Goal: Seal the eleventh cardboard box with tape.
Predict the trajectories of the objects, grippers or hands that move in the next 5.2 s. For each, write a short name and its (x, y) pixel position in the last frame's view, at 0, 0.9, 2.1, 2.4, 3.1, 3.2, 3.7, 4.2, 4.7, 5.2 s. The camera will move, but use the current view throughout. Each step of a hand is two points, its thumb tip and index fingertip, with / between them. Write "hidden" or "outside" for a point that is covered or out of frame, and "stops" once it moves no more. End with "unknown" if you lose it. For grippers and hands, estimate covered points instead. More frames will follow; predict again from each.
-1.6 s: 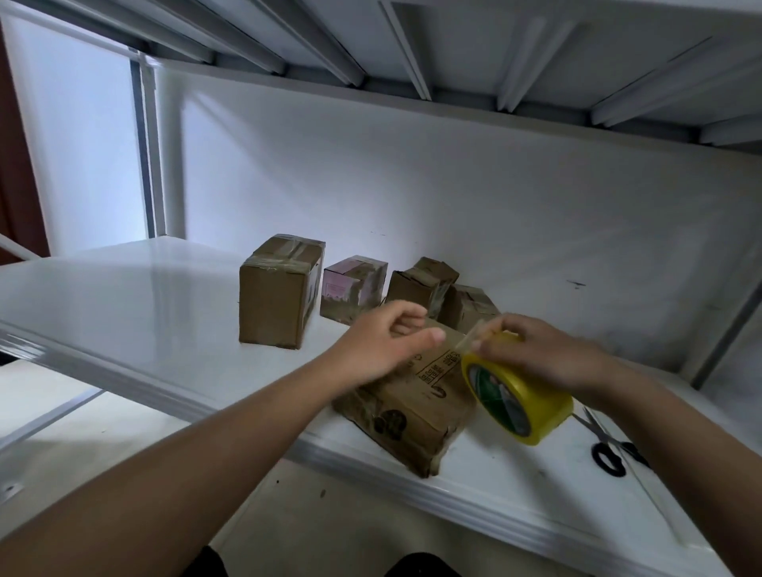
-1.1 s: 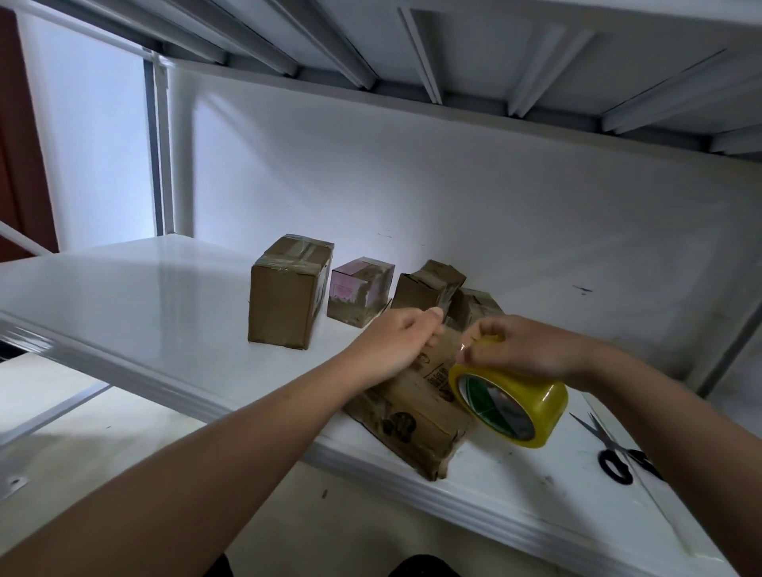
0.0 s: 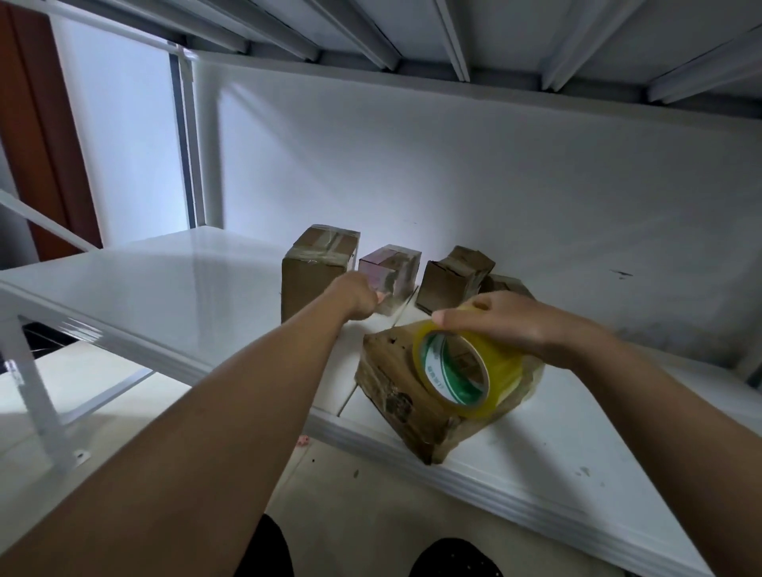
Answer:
flat cardboard box with white label: (423, 390) (425, 385) (449, 376) (448, 374) (442, 366) (442, 365) (426, 358) (398, 328) (377, 324) (417, 308)
yellow tape roll: (468, 366) (451, 364) (510, 469) (507, 465) (497, 458) (496, 456) (494, 425) (420, 261) (430, 286) (405, 372)
left hand: (381, 292)/(365, 300) (370, 349)/(363, 360) (406, 342)/(399, 308) (439, 393)/(485, 325) (387, 348)/(403, 302) (392, 348)/(407, 300) (358, 328)/(363, 343) (371, 266)/(378, 290) (388, 305)/(347, 262) (368, 340)/(347, 259)
right hand: (432, 313)/(446, 328) (408, 313)/(426, 332) (454, 414)/(453, 405) (446, 412)/(452, 397) (435, 407)/(444, 394) (435, 409)/(443, 398) (464, 373)/(453, 397) (421, 218)/(414, 235) (382, 226)/(398, 258) (383, 331)/(387, 348)

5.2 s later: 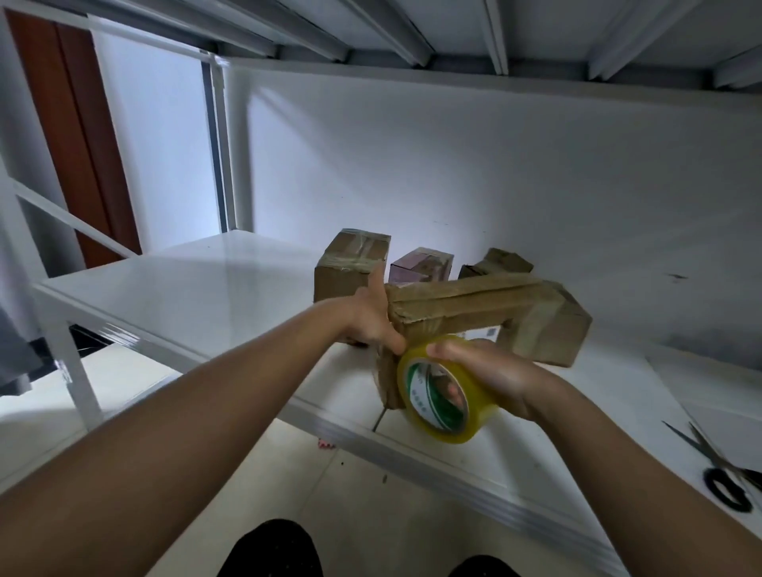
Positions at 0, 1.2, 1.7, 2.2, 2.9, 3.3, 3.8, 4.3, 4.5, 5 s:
flat cardboard box with white label: (464, 327) (441, 401) (444, 398) (460, 378) (445, 361) (457, 358) (452, 349) (447, 317) (442, 309) (446, 360)
yellow tape roll: (446, 390) (444, 347) (461, 360) (561, 453) (556, 407) (465, 278) (467, 281) (478, 356) (452, 351) (481, 316)
left hand: (405, 353)/(381, 267) (406, 338)/(399, 363) (400, 345)/(378, 315) (426, 353)/(444, 306) (411, 334)/(385, 360) (383, 291)/(399, 301) (450, 322)/(379, 264) (415, 367)/(385, 294) (440, 280)/(413, 282) (447, 276)/(421, 285)
right hand: (423, 346)/(425, 363) (464, 303)/(441, 323) (433, 285)/(458, 332) (497, 380)/(527, 408) (531, 359)/(519, 376) (469, 222)/(457, 242) (422, 211)/(447, 232) (468, 295)/(468, 327) (453, 301)/(452, 326) (487, 270)/(482, 288)

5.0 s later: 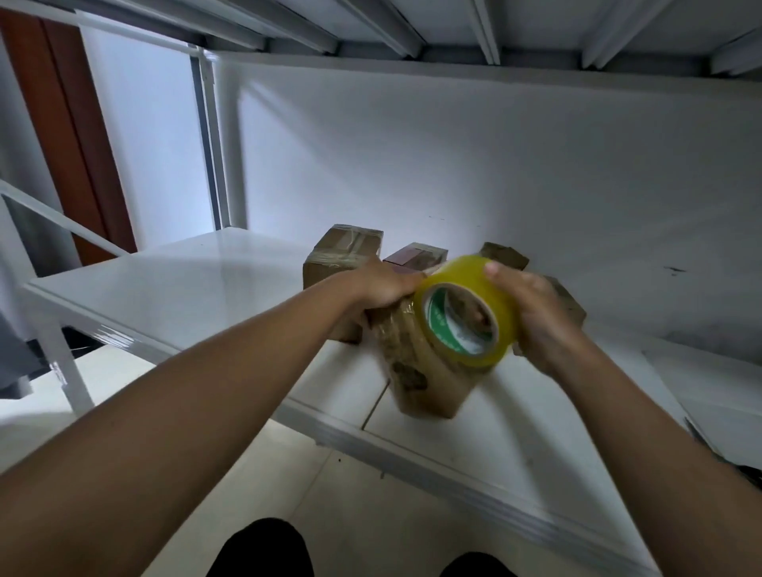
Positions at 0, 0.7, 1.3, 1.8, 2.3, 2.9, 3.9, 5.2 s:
flat cardboard box with white label: (435, 357) (455, 400) (454, 399) (457, 399) (460, 399) (456, 406) (461, 405) (463, 403)
yellow tape roll: (467, 313) (425, 335) (424, 334) (422, 333) (420, 333) (449, 346) (443, 343) (464, 354)
left hand: (434, 272)/(410, 282) (390, 351)/(392, 363) (392, 349)/(393, 358) (392, 347)/(390, 357) (393, 352)/(393, 364) (401, 367)/(412, 369) (403, 354)/(402, 364) (408, 372)/(405, 365)
right hand: (471, 265)/(468, 283) (457, 297)/(429, 333) (443, 288)/(431, 319) (428, 282)/(447, 320) (409, 287)/(430, 316) (495, 306)/(472, 328) (470, 288)/(449, 323) (460, 281)/(466, 323)

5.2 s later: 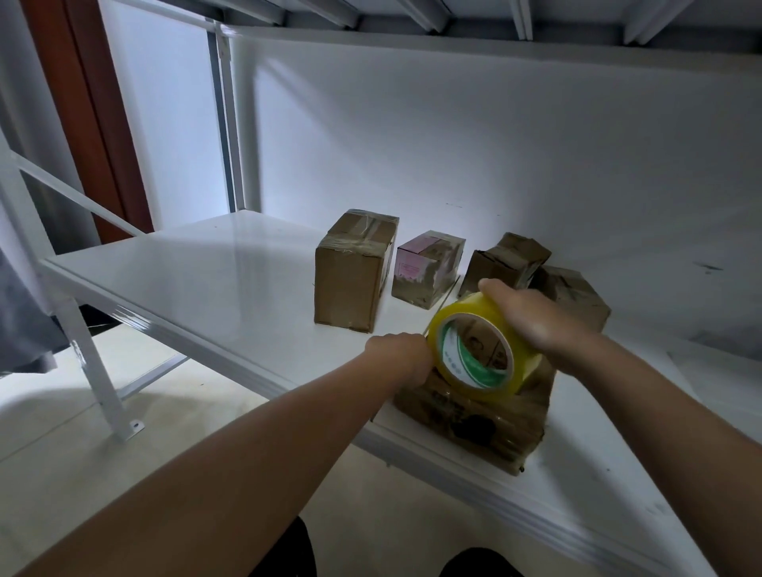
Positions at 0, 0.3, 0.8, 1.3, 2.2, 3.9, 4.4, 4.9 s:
flat cardboard box with white label: (476, 399) (476, 385) (472, 388) (471, 390) (473, 389) (481, 384) (490, 381) (481, 377)
yellow tape roll: (481, 349) (535, 375) (529, 371) (528, 372) (525, 372) (568, 383) (622, 487) (617, 469)
left hand: (420, 364)/(417, 356) (417, 357)/(413, 355) (437, 341)/(408, 363) (448, 352)/(419, 375) (466, 363)/(426, 363) (461, 331)/(425, 331) (472, 359)/(492, 308) (447, 332)/(400, 318)
right hand: (479, 271)/(484, 316) (511, 286)/(521, 316) (500, 284)/(510, 302) (499, 284)/(510, 304) (498, 284)/(507, 301) (534, 315)/(538, 363) (556, 417)/(565, 445) (569, 395)/(576, 435)

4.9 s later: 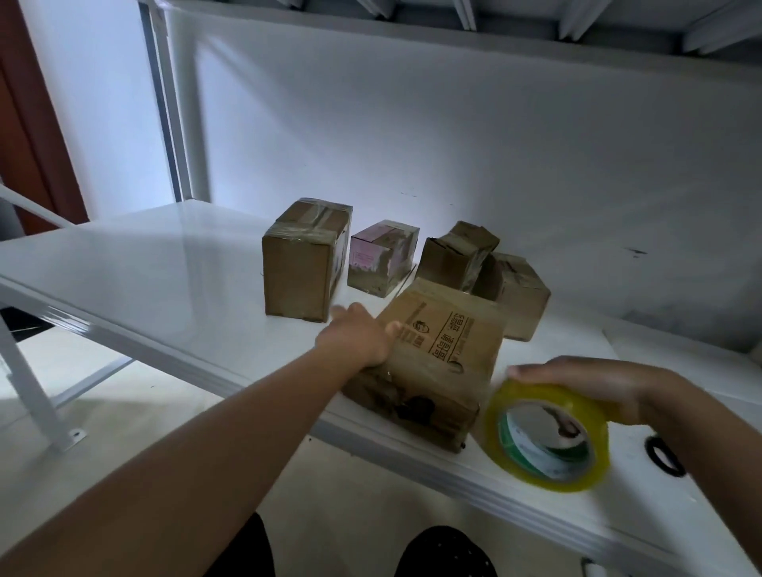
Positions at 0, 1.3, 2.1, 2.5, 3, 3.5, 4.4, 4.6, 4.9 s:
flat cardboard box with white label: (431, 360) (440, 303) (422, 370) (420, 377) (427, 372) (433, 367) (431, 365) (435, 364) (449, 366)
yellow tape roll: (547, 435) (413, 367) (415, 328) (432, 345) (503, 374) (545, 382) (575, 449) (571, 429) (593, 419)
left hand: (398, 318)/(353, 307) (357, 351)/(370, 272) (374, 331)/(367, 364) (370, 325)/(356, 359) (380, 336)/(366, 347) (386, 328)/(369, 326) (475, 354)/(485, 326) (446, 347)/(450, 311) (465, 345)/(462, 306)
right hand: (505, 370)/(513, 407) (389, 320)/(387, 337) (413, 266)/(417, 297) (404, 268)/(413, 314) (433, 311)/(469, 345) (502, 305)/(515, 354) (507, 385)/(534, 411) (518, 369)/(542, 398) (552, 366)/(572, 388)

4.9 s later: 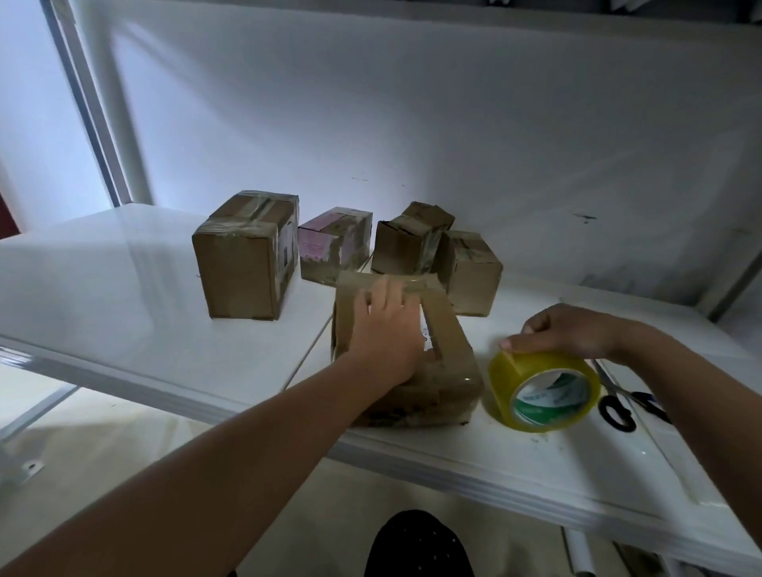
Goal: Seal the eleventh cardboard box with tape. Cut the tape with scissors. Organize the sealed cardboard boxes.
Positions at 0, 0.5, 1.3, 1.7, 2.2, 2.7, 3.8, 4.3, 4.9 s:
yellow tape roll: (543, 388) (554, 387) (553, 388) (554, 387) (555, 383) (555, 382) (554, 378) (556, 377) (572, 386)
black-handled scissors: (619, 396) (616, 397) (612, 318) (584, 450) (535, 423) (538, 423) (536, 420) (535, 419) (574, 392)
left hand: (418, 328)/(413, 288) (526, 367)/(509, 345) (527, 371)/(500, 360) (526, 372)/(491, 355) (514, 366)/(477, 351) (517, 373)/(474, 367) (525, 365)/(481, 346) (530, 364)/(481, 340) (513, 298)/(491, 340)
right hand: (500, 340)/(524, 359) (616, 404)/(647, 406) (650, 314)/(578, 331) (627, 468)/(565, 472) (509, 408)/(519, 439) (504, 402)/(515, 427) (494, 393)/(515, 426) (491, 389)/(510, 419) (556, 371)/(539, 405)

